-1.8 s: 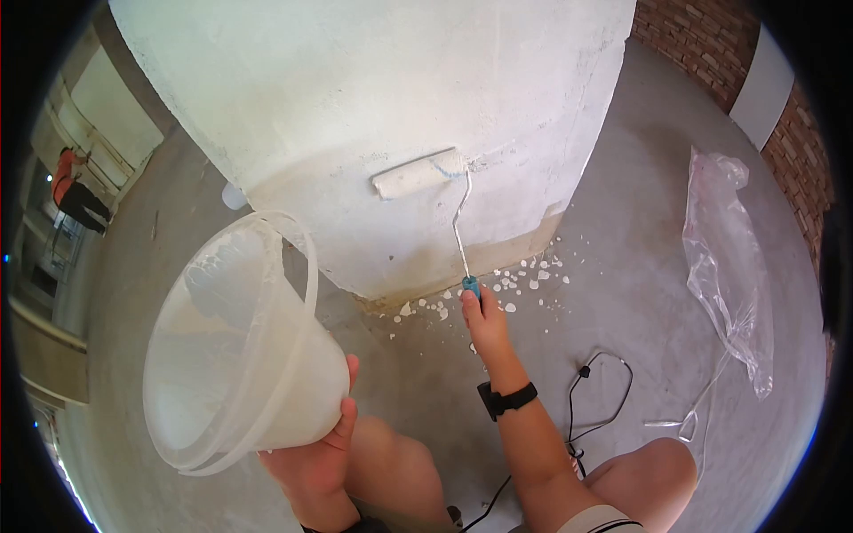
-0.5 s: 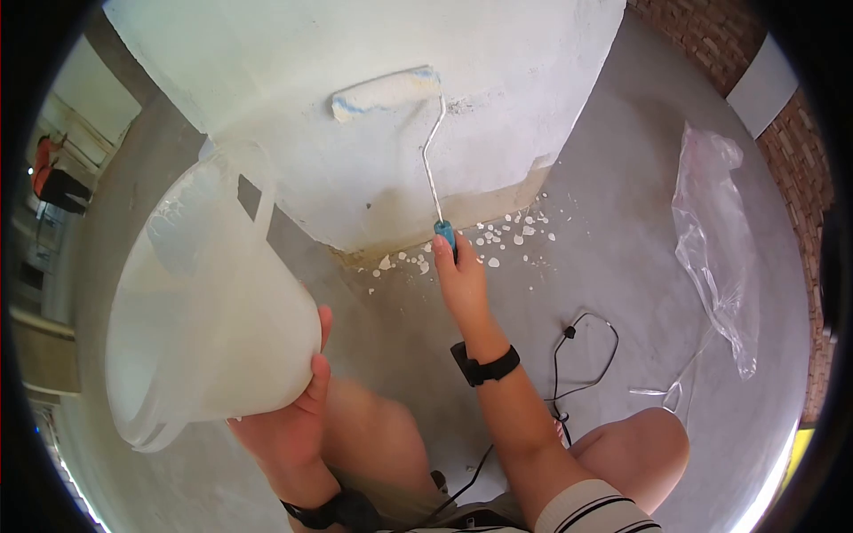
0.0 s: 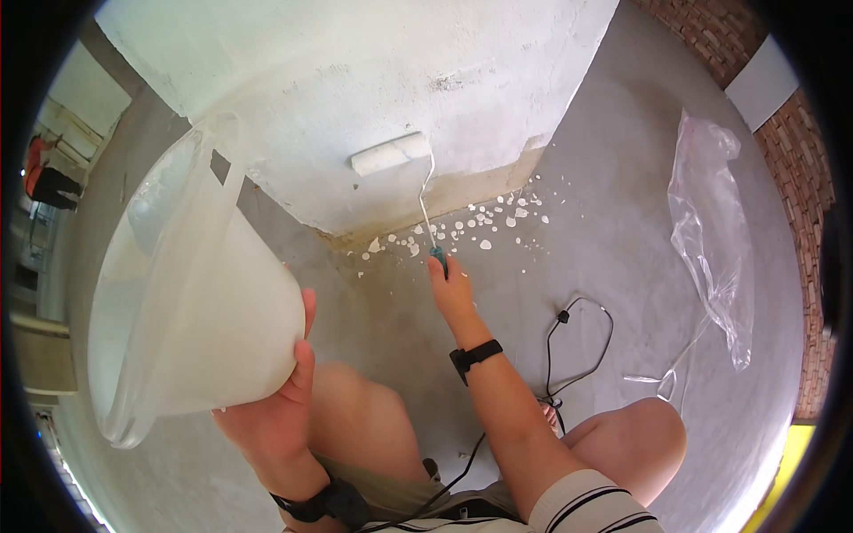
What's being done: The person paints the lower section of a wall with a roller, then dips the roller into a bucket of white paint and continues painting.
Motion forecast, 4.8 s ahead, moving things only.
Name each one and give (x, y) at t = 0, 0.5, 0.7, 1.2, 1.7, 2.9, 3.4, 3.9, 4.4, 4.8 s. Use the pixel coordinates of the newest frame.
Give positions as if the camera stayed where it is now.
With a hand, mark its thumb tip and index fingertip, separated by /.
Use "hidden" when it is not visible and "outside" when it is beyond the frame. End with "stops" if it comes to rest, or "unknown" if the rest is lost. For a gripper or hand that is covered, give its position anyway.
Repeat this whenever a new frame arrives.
paint roller with blue handle: (391, 153) (403, 192) (404, 200) (371, 91) (460, 93) (374, 294) (356, 316) (334, 300) (318, 138) (256, 113)
translucent plastic paint bucket: (196, 286) (189, 298) (190, 298) (191, 297) (192, 298) (420, 310) (412, 310) (361, 275) (310, 267) (299, 279)
right hand: (430, 258)/(436, 259) (439, 286)/(446, 288) (438, 288)/(444, 291) (426, 231)/(431, 234) (465, 233)/(451, 240) (638, 396)/(633, 339) (645, 399)/(650, 337) (682, 388)/(664, 330) (694, 317)/(623, 309) (702, 318)/(627, 318)

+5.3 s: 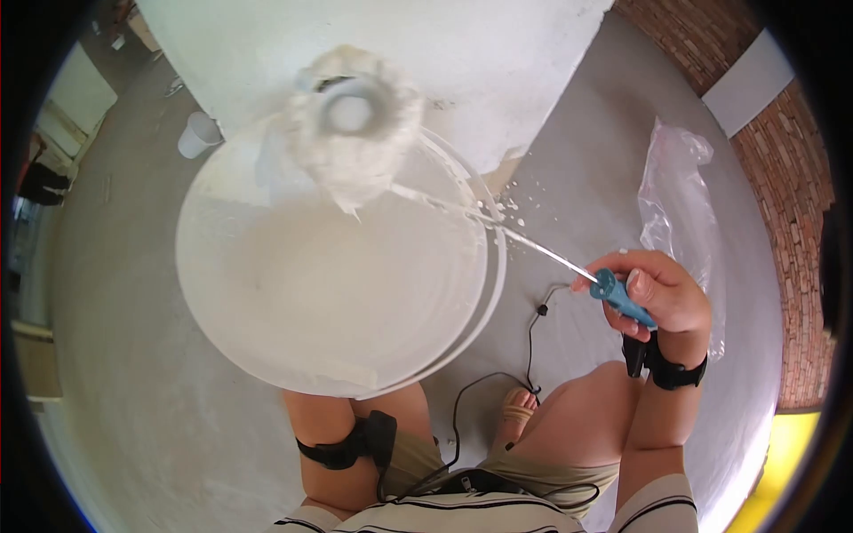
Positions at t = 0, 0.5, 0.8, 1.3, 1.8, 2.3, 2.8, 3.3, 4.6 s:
paint roller with blue handle: (355, 127) (393, 111) (385, 113) (371, 120) (344, 166) (343, 163) (359, 99) (401, 41) (412, 19)
translucent plastic paint bucket: (333, 261) (336, 245) (337, 245) (343, 245) (343, 251) (327, 245) (312, 240) (233, 273) (216, 283)
left hand: (328, 330)/(302, 270) (323, 326)/(275, 262) (306, 325)/(274, 264) (278, 318)/(275, 263) (271, 314)/(284, 267) unknown
right hand: (638, 274)/(583, 289) (606, 300)/(557, 297) (608, 268)/(554, 302) (619, 279)/(558, 317) (584, 310)/(574, 267) (580, 265)/(589, 234) (525, 270)/(523, 246) (463, 184)/(458, 189) (439, 173)/(427, 189)

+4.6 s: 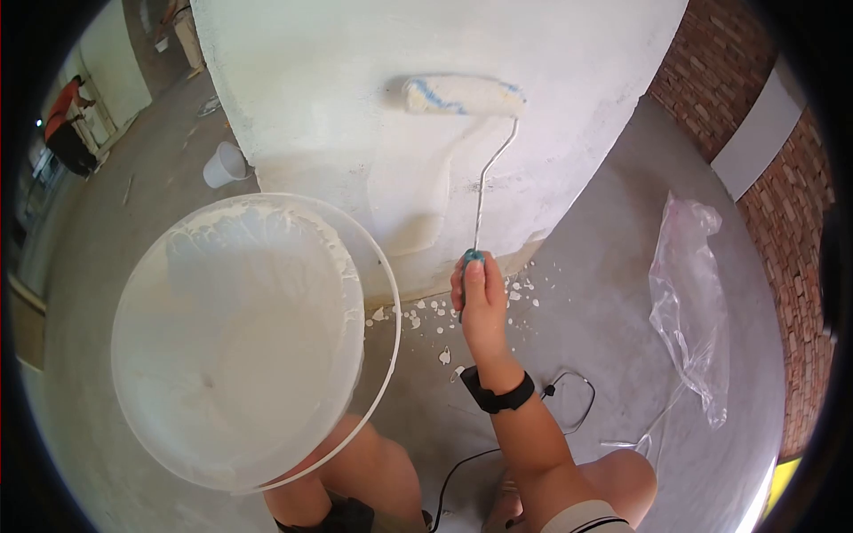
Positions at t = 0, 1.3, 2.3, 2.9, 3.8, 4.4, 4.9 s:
paint roller with blue handle: (462, 96) (437, 212) (433, 139) (420, 230) (446, 166) (424, 244) (449, 210)
translucent plastic paint bucket: (240, 341) (276, 303) (269, 307) (278, 313) (250, 329) stops
left hand: (223, 408)/(259, 344) (362, 387)/(286, 358) (342, 395)/(276, 347) (373, 388)/(291, 351) (223, 398)/(264, 344) (223, 388)/(271, 329) (223, 391)/(273, 329)
right hand: (474, 260)/(459, 273) (464, 314)/(469, 308) (473, 275)/(474, 268) (454, 325)/(457, 318) (471, 291)/(468, 292) (454, 332)/(460, 326) (474, 312)/(474, 312)

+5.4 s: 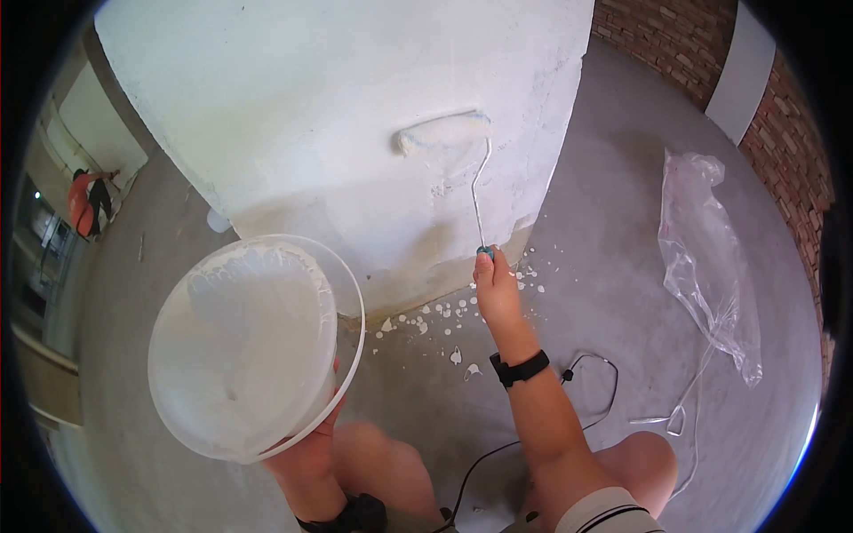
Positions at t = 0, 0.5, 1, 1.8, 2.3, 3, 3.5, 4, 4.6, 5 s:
paint roller with blue handle: (444, 135) (448, 242) (411, 204) (269, 150) (316, 220) (373, 290) (361, 179) (393, 282) (416, 171) (420, 219)
translucent plastic paint bucket: (239, 353) (241, 356) (243, 352) (214, 333) (210, 360) (207, 366) hidden hidden (218, 357) (226, 354)
right hand: (481, 254)/(482, 254) (481, 324)/(489, 319) (462, 301)/(470, 294) (367, 302)/(373, 288) (381, 320)/(391, 311) (424, 364)/(432, 358) (407, 301)/(407, 311) (433, 357)/(440, 358) (453, 288)/(452, 298) (460, 308)/(465, 302)

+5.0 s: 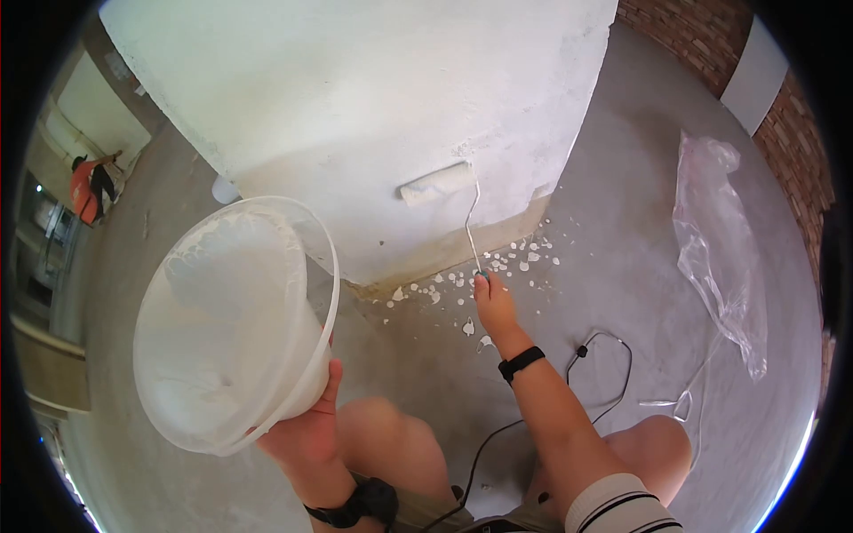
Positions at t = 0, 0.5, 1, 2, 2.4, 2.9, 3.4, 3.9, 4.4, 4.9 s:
paint roller with blue handle: (436, 184) (450, 252) (408, 174) (459, 218) (449, 67) (458, 207) (466, 208) (480, 136) (473, 235) (503, 72)
translucent plastic paint bucket: (229, 328) (247, 322) (240, 322) (231, 328) (236, 326) (235, 330) (235, 329) (242, 324) (240, 329) (246, 323)
left hand: (228, 385)/(256, 330) (284, 404)/(265, 332) (268, 395)/(261, 331) (229, 390)/(258, 332) (235, 383)/(264, 329) (235, 387)/(261, 330) (233, 390)/(263, 332) (236, 384)/(267, 327) (236, 388)/(267, 330) (239, 382)/(272, 326)
right hand: (477, 277)/(482, 271) (488, 320)/(494, 320) (471, 272)/(477, 266) (492, 302)/(498, 302) (508, 208)/(503, 230) (492, 291)/(496, 291) (504, 296)/(508, 298) (511, 242)/(505, 253) (510, 305)/(511, 316) (542, 202)/(533, 226)

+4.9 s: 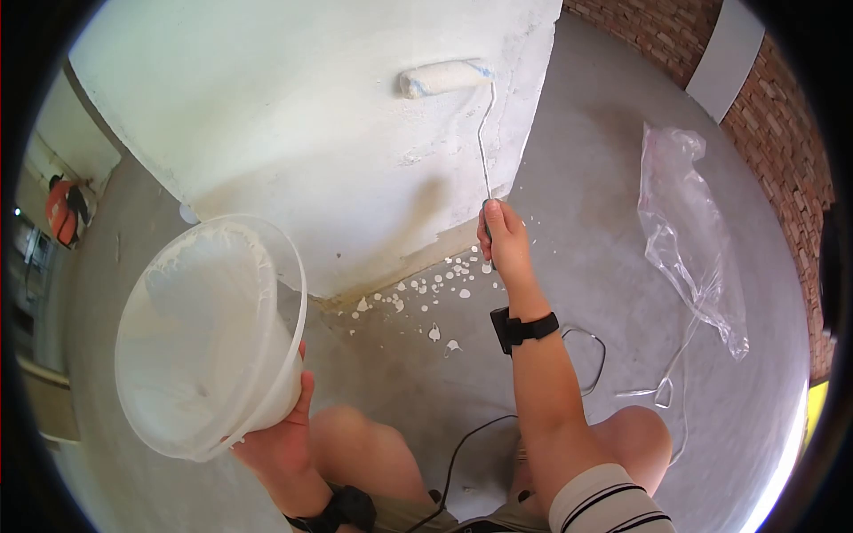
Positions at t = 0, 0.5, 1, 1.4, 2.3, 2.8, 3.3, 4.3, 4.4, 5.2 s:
paint roller with blue handle: (445, 77) (450, 191) (451, 225) (479, 51) (465, 220) (528, 16) (509, 113) (476, 23) (481, 28) (476, 121)
translucent plastic paint bucket: (207, 340) (208, 338) (206, 340) (207, 338) (214, 335) (211, 337) (231, 327) (226, 317) (225, 323) (217, 337)
left hand: (204, 396)/(232, 341) (208, 393)/(234, 340) (202, 397)/(232, 341) (203, 395)/(232, 341) (204, 394)/(238, 338) (210, 398)/(233, 342) (224, 392)/(251, 334) (335, 401)/(239, 369) (298, 398)/(236, 365) (318, 391)/(233, 375)
right hand: (490, 204)/(483, 228) (481, 273)/(482, 287) (487, 297)/(489, 312) (525, 177)/(518, 205) (503, 287)/(503, 304) (565, 136)/(550, 166) (551, 205)/(551, 224) (536, 145)/(534, 170) (527, 148)/(523, 174) (517, 212)/(516, 230)

